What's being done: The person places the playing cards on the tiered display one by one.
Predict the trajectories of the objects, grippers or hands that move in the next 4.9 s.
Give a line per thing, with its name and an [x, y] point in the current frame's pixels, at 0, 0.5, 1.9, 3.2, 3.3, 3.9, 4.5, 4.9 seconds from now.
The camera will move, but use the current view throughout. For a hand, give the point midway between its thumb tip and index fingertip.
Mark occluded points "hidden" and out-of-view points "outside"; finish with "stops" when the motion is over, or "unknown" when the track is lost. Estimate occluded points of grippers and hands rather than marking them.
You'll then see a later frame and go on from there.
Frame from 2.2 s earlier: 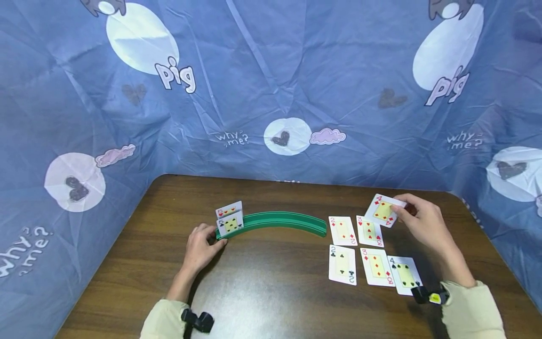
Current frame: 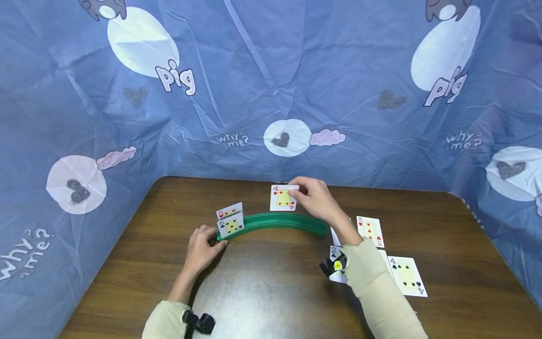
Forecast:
four of diamonds card: [284, 198] [268, 201] [257, 206] stops
right hand: [285, 189] [270, 193] [258, 197] [271, 194] [274, 194] [298, 195] [329, 204] [349, 212]

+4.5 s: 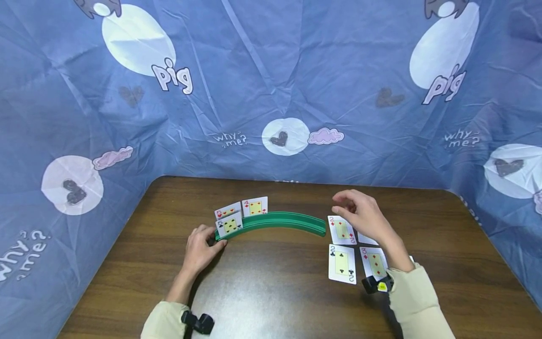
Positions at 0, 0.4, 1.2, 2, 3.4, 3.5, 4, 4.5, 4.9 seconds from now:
right hand: [328, 203] [348, 211] [375, 238] [387, 263] [390, 272] [391, 272] [391, 271] [396, 267] [402, 263]

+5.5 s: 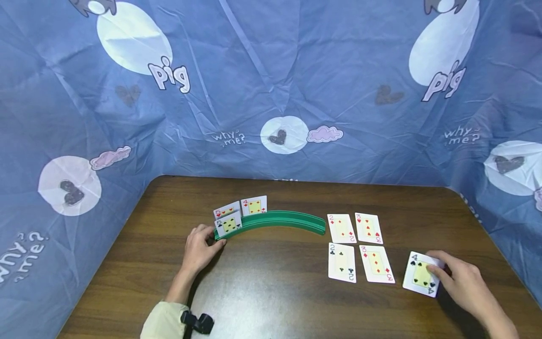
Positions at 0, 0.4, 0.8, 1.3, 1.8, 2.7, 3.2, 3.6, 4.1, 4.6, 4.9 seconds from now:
four of spades card: [423, 274] [425, 268] [412, 257] [387, 243] [357, 227] [302, 209] [283, 207] [269, 207] [261, 212] [258, 215] [257, 216]
right hand: [417, 256] [420, 254] [409, 244] [385, 231] [357, 217] [302, 198] [283, 197] [270, 197] [261, 203] [258, 206] [257, 208]

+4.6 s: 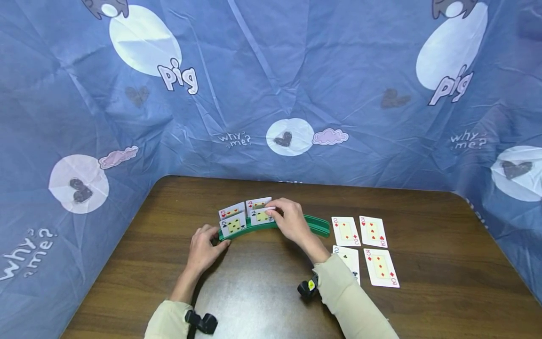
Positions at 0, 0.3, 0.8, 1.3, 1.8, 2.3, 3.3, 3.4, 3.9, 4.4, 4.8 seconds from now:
right hand: [263, 207] [261, 209] [262, 210] [271, 203] [303, 192] [332, 194] [364, 213] [364, 216] [362, 229] [360, 233] [360, 234]

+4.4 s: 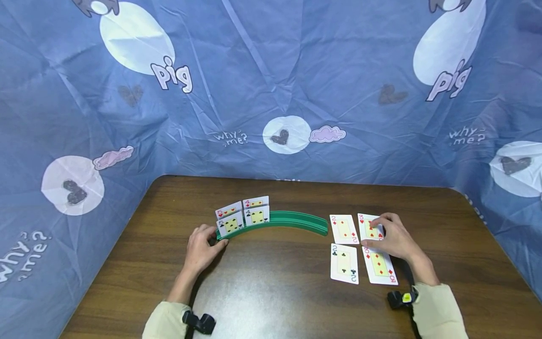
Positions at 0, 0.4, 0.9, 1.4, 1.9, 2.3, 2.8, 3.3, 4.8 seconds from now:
three of hearts card: [371, 229] [371, 229] [370, 230] [371, 230] [372, 229] [373, 228] [379, 229] [383, 226] [319, 190]
right hand: [359, 231] [359, 231] [358, 231] [359, 231] [360, 222] [362, 222] [376, 218] [381, 216] [321, 179]

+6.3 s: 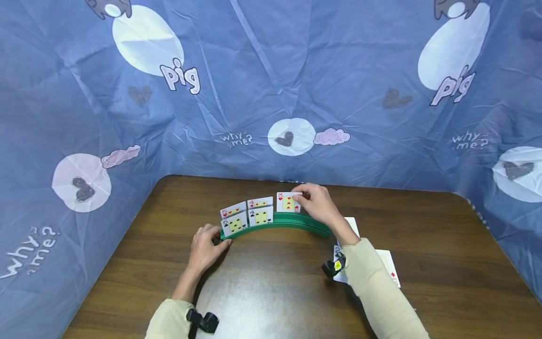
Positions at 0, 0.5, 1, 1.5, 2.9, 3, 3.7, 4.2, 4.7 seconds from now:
right hand: [289, 193] [288, 193] [287, 198] [295, 196] [353, 227] [356, 231] [369, 257] [368, 267] [367, 267]

